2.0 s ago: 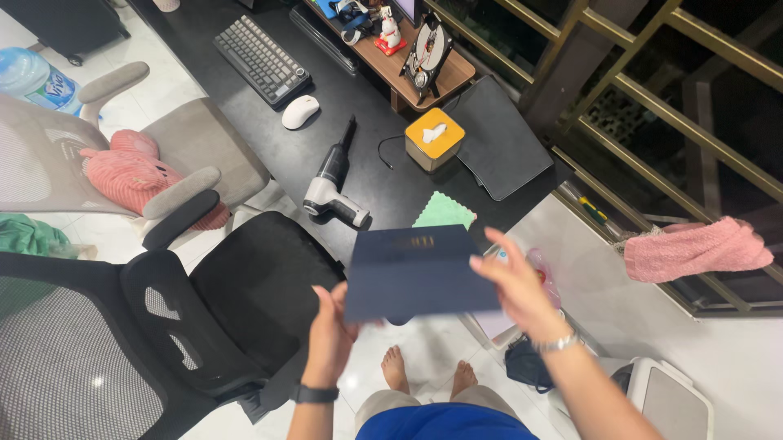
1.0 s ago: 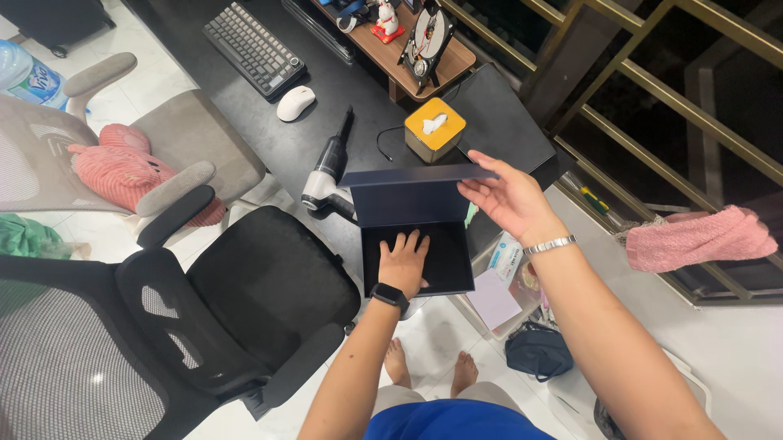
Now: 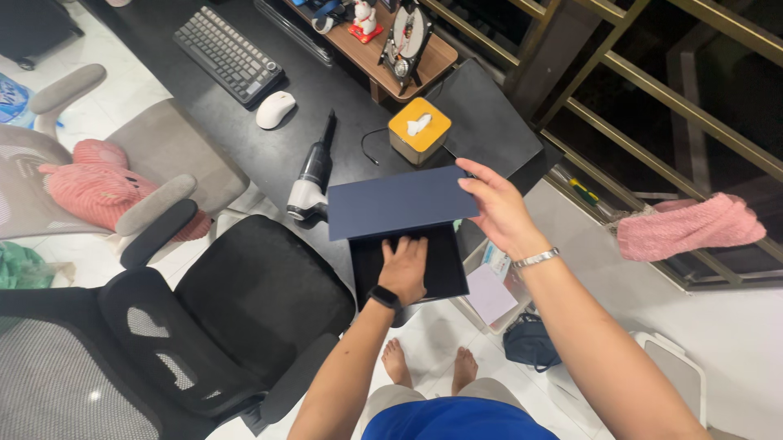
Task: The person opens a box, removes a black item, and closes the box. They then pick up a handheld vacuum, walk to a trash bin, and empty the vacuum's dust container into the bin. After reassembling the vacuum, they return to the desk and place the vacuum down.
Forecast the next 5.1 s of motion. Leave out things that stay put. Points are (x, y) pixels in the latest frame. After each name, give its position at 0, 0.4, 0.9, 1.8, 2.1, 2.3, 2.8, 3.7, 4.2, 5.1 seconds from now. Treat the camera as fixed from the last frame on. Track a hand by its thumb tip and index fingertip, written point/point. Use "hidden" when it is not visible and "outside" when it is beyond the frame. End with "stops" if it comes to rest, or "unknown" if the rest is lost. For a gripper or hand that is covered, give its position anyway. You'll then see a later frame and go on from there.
navy blue gift box with gold logo: (406, 242) (406, 250) (406, 252) (401, 245) (399, 250) (396, 246) (428, 244) (419, 237) stops
black foam insert: (410, 266) (408, 282) (418, 278) (390, 268) (383, 274) (372, 275) (346, 270) (403, 265) (439, 257) (433, 241)
left hand: (421, 290)/(422, 239) (416, 304)/(420, 258) (406, 275)/(411, 259) (375, 273)/(382, 259) (370, 275)/(378, 259) (354, 277)/(362, 266) (294, 278)/(326, 254) (412, 295)/(370, 238) (439, 302)/(400, 237) (453, 305)/(452, 291)
right hand: (466, 181)/(457, 164) (461, 184)/(443, 175) (442, 224)/(456, 169) (436, 246)/(441, 211) (441, 245)/(446, 211) (442, 244)/(445, 210) (465, 249)/(482, 215) (423, 302)/(424, 249) (462, 294)/(462, 268) (487, 270)/(484, 254)

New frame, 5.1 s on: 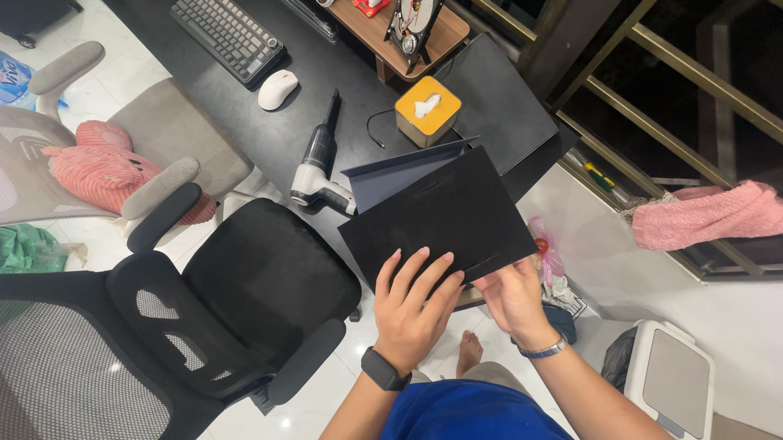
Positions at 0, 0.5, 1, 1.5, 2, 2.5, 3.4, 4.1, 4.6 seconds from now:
navy blue gift box with gold logo: (404, 183) (404, 183) (404, 183) (404, 183) (404, 183) (404, 183) (404, 183) (425, 228) (423, 229)
black foam insert: (438, 222) (451, 223) (438, 221) (450, 245) (451, 250) (516, 223) (581, 220) (440, 267) (436, 268)
left hand: (457, 288)/(456, 274) (453, 290)/(456, 283) (424, 260)/(424, 236) (412, 243)/(407, 237) (412, 244)/(410, 239) (382, 246)/(373, 237) (424, 289)/(409, 253) (395, 264)/(375, 248) (402, 269)/(373, 254)
right hand: (493, 252)/(490, 235) (500, 254)/(488, 235) (478, 256)/(478, 231) (474, 262)/(477, 236) (476, 267)/(480, 241) (552, 247)/(594, 215) (617, 252)/(647, 227) (473, 301)/(494, 263) (478, 269)/(495, 263)

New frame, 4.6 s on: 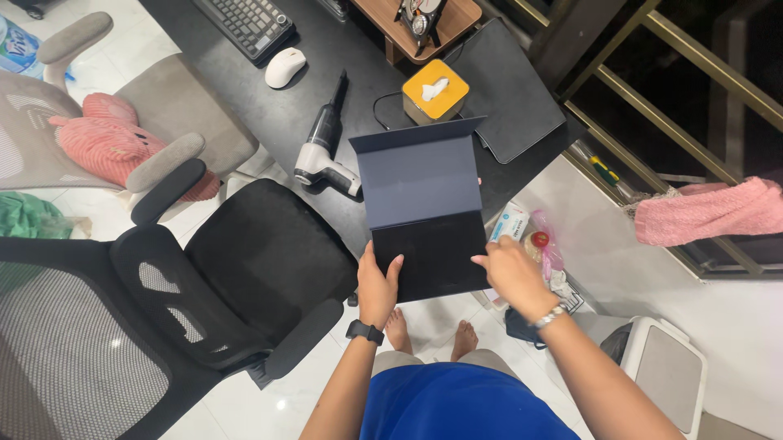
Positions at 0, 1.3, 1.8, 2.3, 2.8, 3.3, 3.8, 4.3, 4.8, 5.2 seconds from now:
navy blue gift box with gold logo: (425, 218) (427, 226) (433, 279) (442, 287) (445, 290) (512, 319) (518, 363) (513, 261) (466, 224) (473, 213)
left hand: (399, 256)/(370, 240) (403, 260)/(374, 244) (383, 252)/(370, 240) (360, 263)/(375, 254) (398, 280)/(376, 260) (448, 325)/(402, 239) (422, 308)/(398, 245) (373, 270)/(377, 263) (359, 277)/(364, 275) (357, 276)/(363, 273)
right hand: (474, 259)/(490, 254) (501, 150)/(503, 147) (480, 202)/(468, 186) (475, 288)/(494, 236) (478, 277)/(478, 259) (520, 276)/(505, 256) (518, 287)/(507, 259) (548, 250)/(530, 247) (516, 231)/(512, 228) (528, 233)/(526, 232)

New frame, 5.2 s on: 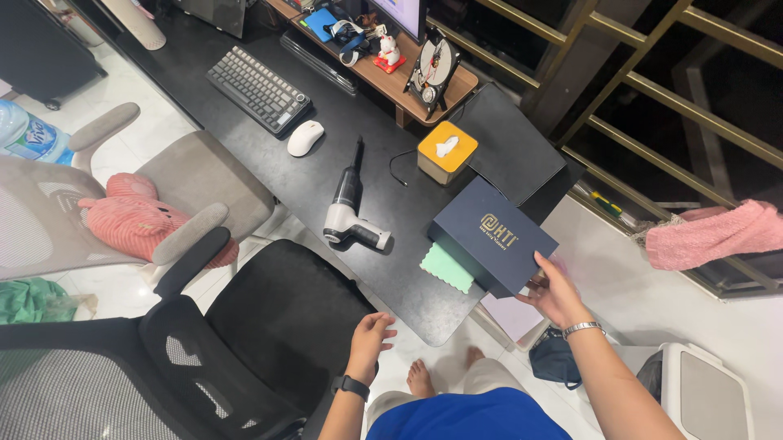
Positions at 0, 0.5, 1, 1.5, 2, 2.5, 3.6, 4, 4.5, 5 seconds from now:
navy blue gift box with gold logo: (492, 237) (499, 249) (517, 242) (503, 235) (494, 233) (518, 233) (479, 261) (433, 288) (382, 294) (443, 282)
green cleaning cloth: (448, 266) (448, 266) (448, 266) (448, 266) (448, 266) (448, 266) (448, 266) (448, 266) (479, 262) (493, 242)
left hand: (385, 317)/(389, 315) (415, 300)/(416, 298) (478, 236)/(427, 216) (496, 225)/(463, 191) (513, 235)/(488, 197) (468, 246)/(426, 220) (425, 276)/(411, 262) (380, 323)/(393, 313) (345, 341)/(358, 326) (399, 308)/(403, 301)
right hand: (537, 255)/(534, 255) (543, 260)/(534, 259) (552, 231)/(538, 204) (544, 218)/(529, 191) (536, 215)/(522, 187) (557, 211)/(532, 183) (535, 193)/(519, 193) (517, 215)/(516, 194) (493, 251)/(498, 230) (507, 233)/(512, 218)

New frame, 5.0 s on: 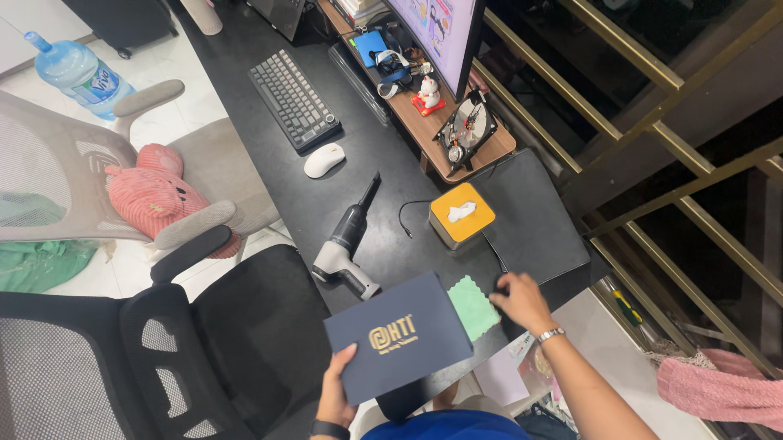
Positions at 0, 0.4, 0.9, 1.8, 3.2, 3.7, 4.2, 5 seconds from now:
navy blue gift box with gold logo: (398, 337) (420, 333) (425, 321) (418, 315) stops
white and black handheld vacuum: (339, 247) (339, 247) (339, 247) (339, 247) (356, 217) (410, 254) (500, 286) outside
tissue box with yellow lid: (461, 215) (442, 217) (426, 224) stops
left hand: (348, 348)/(358, 339) (378, 339)/(362, 323) (384, 329)/(366, 320) (343, 330)/(344, 333) (366, 268)/(356, 250) (399, 297)/(395, 272) (504, 359)/(503, 317) outside
right hand: (490, 298)/(500, 284) (441, 249)/(453, 215) (427, 240)/(438, 222) (447, 191)/(447, 187) (479, 270)/(465, 252) (478, 262)/(470, 216) (503, 350)/(504, 285) outside

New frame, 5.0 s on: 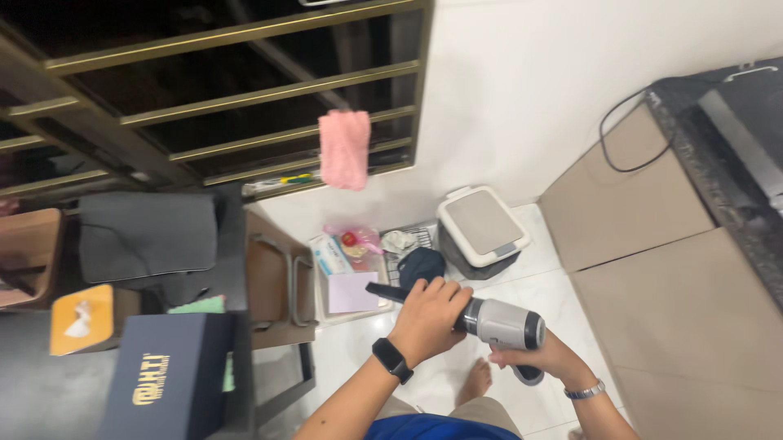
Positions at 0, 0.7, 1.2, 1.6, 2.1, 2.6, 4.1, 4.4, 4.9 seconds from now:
white and black handheld vacuum: (475, 318) (571, 279) (568, 247) (560, 254) (554, 287) (519, 281) (506, 257) (501, 260) (501, 229)
brown cardboard scraps: hidden hidden hidden (522, 226) (522, 226) (510, 231) (493, 230) (497, 233) (519, 246)
left hand: (460, 333)/(470, 293) (580, 297)/(577, 260) (579, 262)/(567, 231) (578, 266)/(562, 236) (569, 300)/(549, 274) (536, 286)/(517, 265) (508, 271)/(496, 254) (507, 275)/(498, 252) (512, 244)/(500, 228)
right hand: (494, 359)/(492, 337) (599, 298)/(597, 290) (594, 255)/(592, 253) (587, 262)/(583, 261) (582, 289)/(577, 290) (540, 243)/(530, 245) (494, 219)/(489, 215) (500, 225)/(497, 218) (531, 228)/(520, 223)

